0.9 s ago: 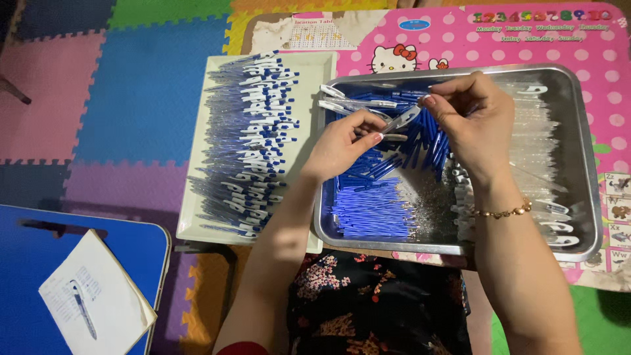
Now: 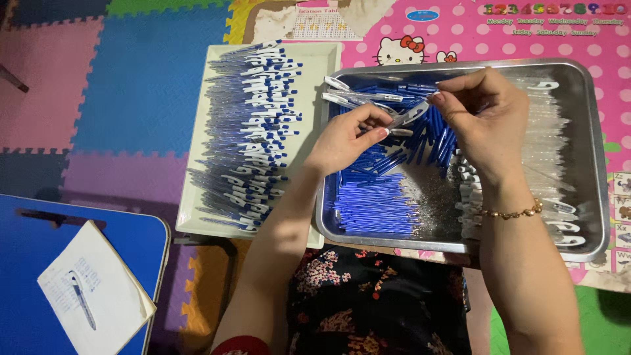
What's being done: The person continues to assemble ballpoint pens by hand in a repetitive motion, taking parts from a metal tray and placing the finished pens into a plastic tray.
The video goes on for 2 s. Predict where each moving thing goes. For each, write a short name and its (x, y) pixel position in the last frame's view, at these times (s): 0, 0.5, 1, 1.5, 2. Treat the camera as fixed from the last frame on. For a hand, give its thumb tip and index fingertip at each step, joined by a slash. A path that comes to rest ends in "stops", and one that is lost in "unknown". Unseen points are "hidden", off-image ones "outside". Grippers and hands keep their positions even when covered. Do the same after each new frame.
clear pen barrel with white clip: (403, 118) (404, 115) (372, 92) stops
blue ink refill: hidden hidden hidden (401, 147) (380, 183)
left hand: (386, 131)/(391, 125) (384, 129)/(388, 122) (366, 108)/(372, 95) stops
right hand: (432, 93)/(444, 89) (432, 91)/(428, 84) (394, 168)/(394, 152) (397, 157)/(399, 150) (378, 199)/(380, 187)

